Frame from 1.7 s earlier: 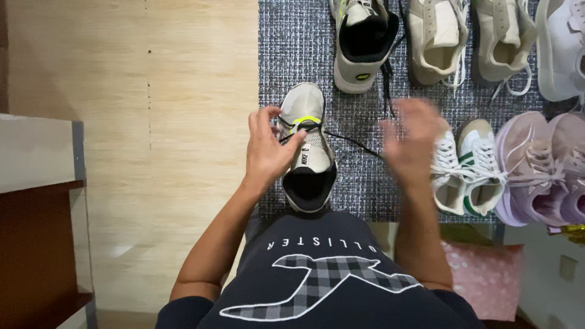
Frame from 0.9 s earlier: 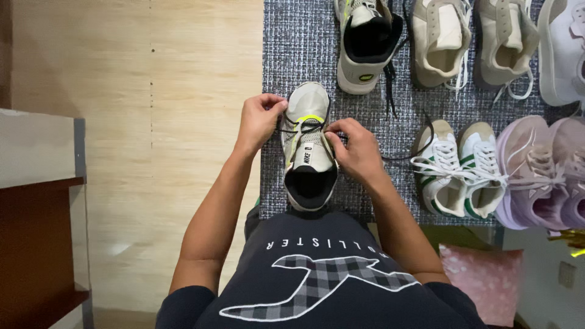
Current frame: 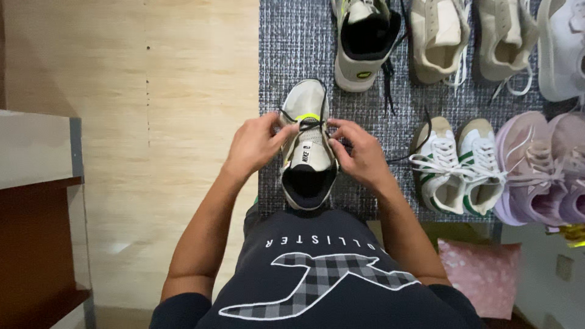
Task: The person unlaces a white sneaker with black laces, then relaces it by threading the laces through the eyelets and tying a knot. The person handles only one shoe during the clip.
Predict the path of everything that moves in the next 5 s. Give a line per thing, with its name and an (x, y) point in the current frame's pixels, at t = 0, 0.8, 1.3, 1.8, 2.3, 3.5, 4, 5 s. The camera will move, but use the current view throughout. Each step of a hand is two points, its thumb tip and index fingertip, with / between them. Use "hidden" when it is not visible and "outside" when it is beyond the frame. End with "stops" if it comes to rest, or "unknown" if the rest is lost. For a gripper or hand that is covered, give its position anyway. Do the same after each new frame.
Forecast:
black shoelace: (308, 123) (303, 127) (295, 125) (298, 128) (301, 129) (305, 131) stops
left hand: (293, 126)/(278, 128) (271, 138)/(266, 146) (278, 136)/(276, 140) (274, 140)/(273, 143) (272, 140)/(272, 144) (269, 143)/(264, 143) (301, 185)/(291, 143) (299, 183)/(307, 168)
right hand: (331, 143)/(336, 138) (397, 160)/(404, 159) (314, 135)/(314, 124) (330, 140)/(333, 140) (345, 142)/(348, 144) (356, 139)/(356, 141) (318, 167)/(321, 136) (342, 149)/(337, 130)

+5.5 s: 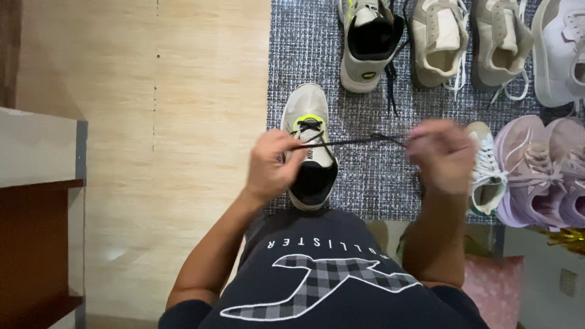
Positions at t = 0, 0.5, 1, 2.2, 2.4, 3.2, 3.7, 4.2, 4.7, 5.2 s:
black shoelace: (343, 141) (345, 122) (326, 135) (308, 126) (308, 125) (296, 134) (290, 137) (306, 128) (292, 136) (307, 127)
left hand: (302, 152)/(301, 146) (279, 141)/(283, 143) (298, 139)/(288, 129) (285, 143)/(289, 135) (285, 143)/(289, 134) (241, 126)/(248, 125) (192, 140)/(195, 139) (287, 143)/(286, 139) (219, 156)/(219, 160) (290, 144)/(288, 137)
right hand: (417, 144)/(416, 136) (532, 118)/(542, 92) (379, 116)/(371, 101) (297, 141)/(299, 137) (297, 140)/(300, 138) (316, 143)/(316, 127) (319, 144)/(323, 111) (324, 149)/(334, 103) (333, 145)/(336, 102) (329, 142)/(318, 118)

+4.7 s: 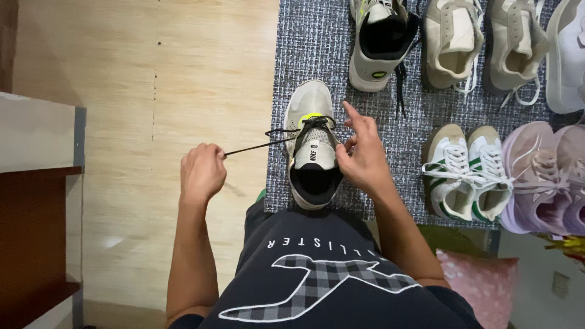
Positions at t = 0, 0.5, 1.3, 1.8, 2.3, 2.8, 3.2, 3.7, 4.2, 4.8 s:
black shoelace: (297, 134) (313, 127) (305, 131) (312, 128) (311, 130) (307, 133) (302, 135) (297, 133) (294, 115) (306, 130)
left hand: (222, 153)/(221, 156) (295, 143)/(294, 136) (269, 152)/(267, 149) (291, 134)/(290, 127) (282, 135)/(281, 133) (291, 167)/(296, 157) (265, 164)/(272, 156) (240, 177)/(244, 170) (249, 178)/(249, 172) (269, 159)/(259, 163)
right hand: (340, 146)/(345, 102) (336, 143)/(325, 118) (337, 142)/(330, 116) (325, 143)/(325, 120) (337, 141)/(330, 125) (303, 163)/(296, 150) (322, 139)/(323, 102) (340, 106)/(330, 89) (336, 94)/(327, 72) (300, 53)/outside

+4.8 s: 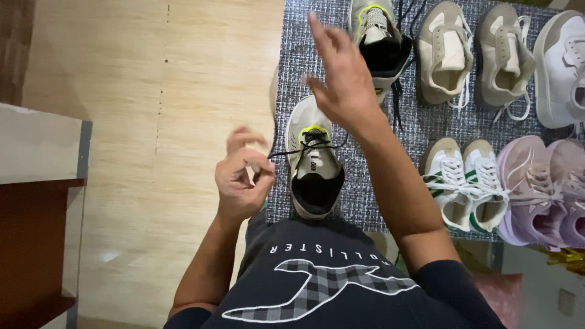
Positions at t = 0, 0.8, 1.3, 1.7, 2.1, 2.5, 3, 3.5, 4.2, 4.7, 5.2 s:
white Nike sneaker with neon trim: (314, 158) (314, 157) (312, 158) (313, 158) (313, 158) (316, 158) (329, 161) (325, 163) (314, 164) (312, 162) (320, 161)
black shoelace: (306, 143) (315, 135) (312, 136) (313, 135) (314, 135) (322, 139) (342, 151) (330, 142) (316, 143) (314, 143) (325, 144)
left hand: (272, 169)/(262, 173) (313, 153)/(319, 143) (322, 153)/(323, 149) (327, 150)/(324, 151) (335, 153)/(327, 151) (331, 151)/(328, 142) (325, 157)/(326, 124) (319, 118)/(311, 119) (316, 95)/(325, 104) (316, 96)/(322, 84) (308, 135)/(310, 117)
right hand: (301, 72)/(308, 16) (326, 152)/(328, 127) (336, 154)/(331, 147) (337, 155)/(332, 147) (338, 153)/(333, 148) (350, 141)/(346, 144) (460, 134)/(457, 140) (358, 143)/(359, 148) (343, 112)/(340, 112) (336, 109)/(335, 113) (356, 149)/(354, 139)

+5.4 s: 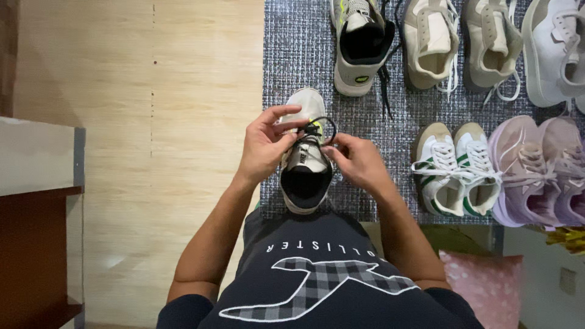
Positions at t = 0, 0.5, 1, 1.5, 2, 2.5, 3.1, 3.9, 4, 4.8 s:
left hand: (295, 134)/(297, 107) (308, 135)/(309, 106) (291, 123)/(300, 109) (289, 145)/(284, 147) (279, 144)/(277, 149) (282, 142)/(280, 146) (285, 143)/(284, 147) (278, 136)/(276, 128) (311, 142)/(310, 126) (293, 132)/(290, 138)
right hand: (326, 152)/(328, 148) (339, 155)/(343, 155) (380, 176)/(388, 169) (326, 146)/(330, 149) (356, 153)/(360, 160) (353, 145)/(357, 133) (335, 146)/(336, 145) (364, 145)/(357, 144) (363, 148)/(356, 134) (492, 96)/(486, 90)

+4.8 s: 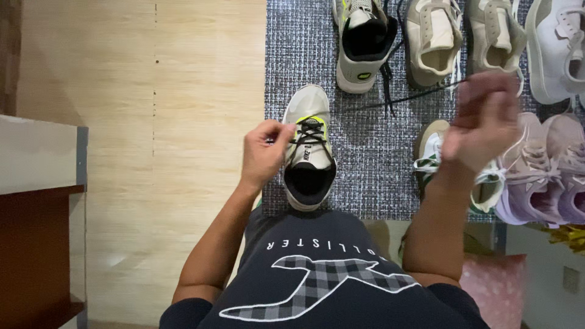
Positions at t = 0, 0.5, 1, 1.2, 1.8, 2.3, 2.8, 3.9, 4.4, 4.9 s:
black shoelace: (315, 133) (315, 134) (308, 131) (309, 131) (298, 138) (297, 143) (306, 138) (301, 139) (295, 139) (298, 146)
left hand: (294, 129)/(292, 135) (298, 156)/(289, 137) (287, 154)/(292, 145) (289, 155)/(292, 146) (233, 129)/(239, 126) (185, 147)/(184, 141) (282, 150)/(281, 146) (257, 148)/(255, 139) (221, 139)/(224, 154) (231, 164)/(224, 177)
right hand: (495, 91)/(489, 85) (370, 119)/(358, 106) (301, 151)/(301, 146) (297, 150)/(298, 147) (306, 151)/(303, 123) (319, 144)/(313, 119) (312, 146)/(319, 114) (326, 149)/(326, 113) (319, 148)/(320, 115) (325, 139)/(322, 138)

